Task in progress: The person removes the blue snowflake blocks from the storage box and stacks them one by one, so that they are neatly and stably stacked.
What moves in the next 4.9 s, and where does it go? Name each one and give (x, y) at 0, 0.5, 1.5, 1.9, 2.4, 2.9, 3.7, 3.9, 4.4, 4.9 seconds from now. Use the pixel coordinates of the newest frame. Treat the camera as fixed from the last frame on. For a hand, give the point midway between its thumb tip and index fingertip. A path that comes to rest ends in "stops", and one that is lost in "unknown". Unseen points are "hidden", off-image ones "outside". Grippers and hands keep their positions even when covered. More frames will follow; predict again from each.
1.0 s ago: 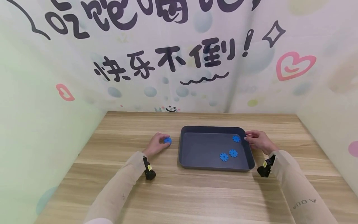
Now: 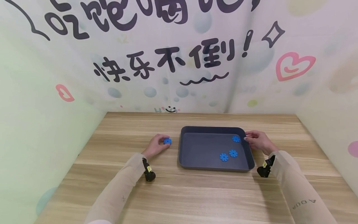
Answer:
left hand: (169, 141) (169, 140) (207, 141) (222, 141) (229, 140) (235, 140) (238, 141) (236, 141) (239, 142) (238, 145)

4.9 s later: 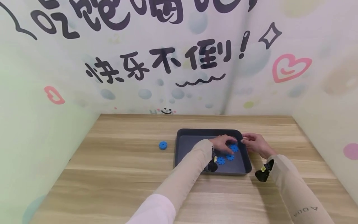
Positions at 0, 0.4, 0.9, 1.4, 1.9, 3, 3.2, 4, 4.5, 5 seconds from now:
blue snowflake block: (234, 148) (235, 150) (233, 152) (225, 151) (222, 149) (187, 137) (177, 137) (163, 142) stops
left hand: (235, 147) (238, 151) (233, 152) (226, 152) (223, 150) (188, 137) (178, 138) (165, 142) stops

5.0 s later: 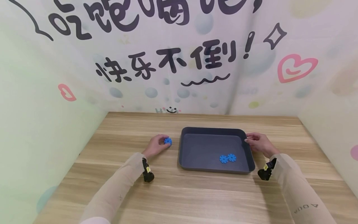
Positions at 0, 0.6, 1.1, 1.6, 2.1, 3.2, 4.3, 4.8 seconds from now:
blue snowflake block: (224, 159) (224, 159) (224, 159) (224, 159) (224, 159) (224, 159) (207, 150) (207, 151)
left hand: (169, 141) (169, 141) (169, 140) (180, 136) (207, 148) (224, 160) (207, 150) (206, 151)

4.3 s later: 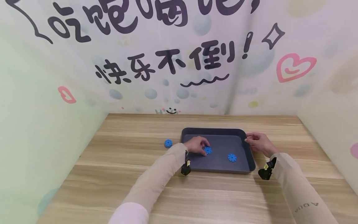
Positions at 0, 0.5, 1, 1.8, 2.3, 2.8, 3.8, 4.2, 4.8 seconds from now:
left hand: (207, 150) (206, 151) (207, 151) (207, 150) (206, 151) (207, 154) (203, 155) stops

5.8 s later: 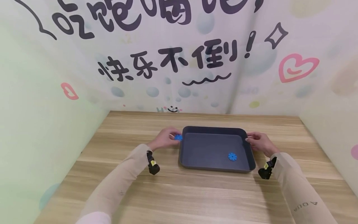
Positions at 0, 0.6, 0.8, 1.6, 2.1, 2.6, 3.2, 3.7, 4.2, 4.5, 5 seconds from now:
blue snowflake block: (178, 138) (169, 139) stops
left hand: (180, 138) (170, 140) (170, 140) (171, 140) (171, 139) (172, 139) (172, 140) (176, 134) (205, 137) (223, 149) (229, 155)

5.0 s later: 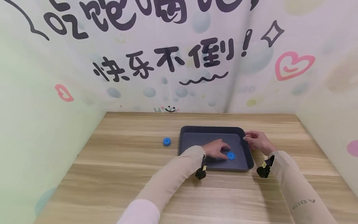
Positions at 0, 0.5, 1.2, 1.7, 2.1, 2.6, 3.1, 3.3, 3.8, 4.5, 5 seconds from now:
blue snowflake block: (230, 156) (231, 156) (229, 155) (229, 154) (224, 151) (207, 144) (189, 136) (182, 135) (169, 136) (167, 138) (167, 139)
left hand: (228, 154) (232, 158) (230, 156) (230, 155) (225, 152) (208, 145) (191, 137) (183, 136) (171, 137) (169, 139) (169, 140)

